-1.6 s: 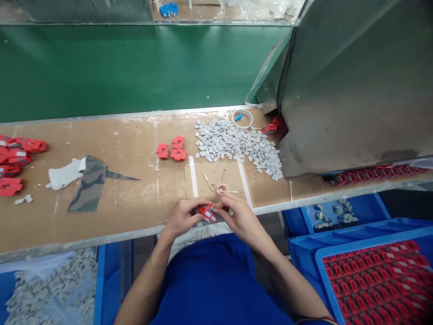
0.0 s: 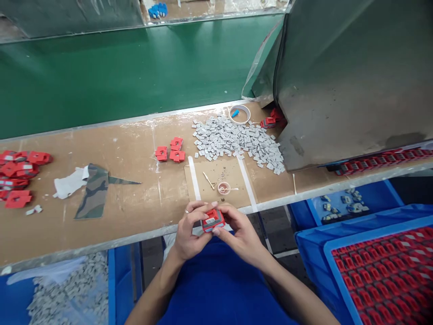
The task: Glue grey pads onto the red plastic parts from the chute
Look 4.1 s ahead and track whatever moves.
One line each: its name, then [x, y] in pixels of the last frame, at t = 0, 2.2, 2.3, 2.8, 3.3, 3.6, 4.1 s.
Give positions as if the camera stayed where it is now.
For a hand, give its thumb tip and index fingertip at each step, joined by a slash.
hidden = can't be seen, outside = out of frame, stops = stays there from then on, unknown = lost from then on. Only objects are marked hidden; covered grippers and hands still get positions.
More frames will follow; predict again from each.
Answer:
red plastic part with grey pads: [162, 153] [173, 195] [178, 193] [194, 198] [204, 204] [205, 204] [207, 206]
thin glue applicator stick: [231, 190] [231, 190] [231, 190] [231, 190] [230, 186] [231, 185] [218, 200]
left hand: [214, 229]/[210, 220] [166, 189]/[179, 184] [178, 194]/[181, 182] [200, 201]/[196, 190] [210, 208]/[208, 199] [210, 207]/[210, 201] [212, 207]/[210, 204]
right hand: [212, 228]/[210, 213] [343, 180]/[348, 179] [339, 185]/[344, 184] [234, 196]/[234, 185] [233, 186]/[231, 188] [238, 183]/[237, 186] [223, 199]/[224, 203]

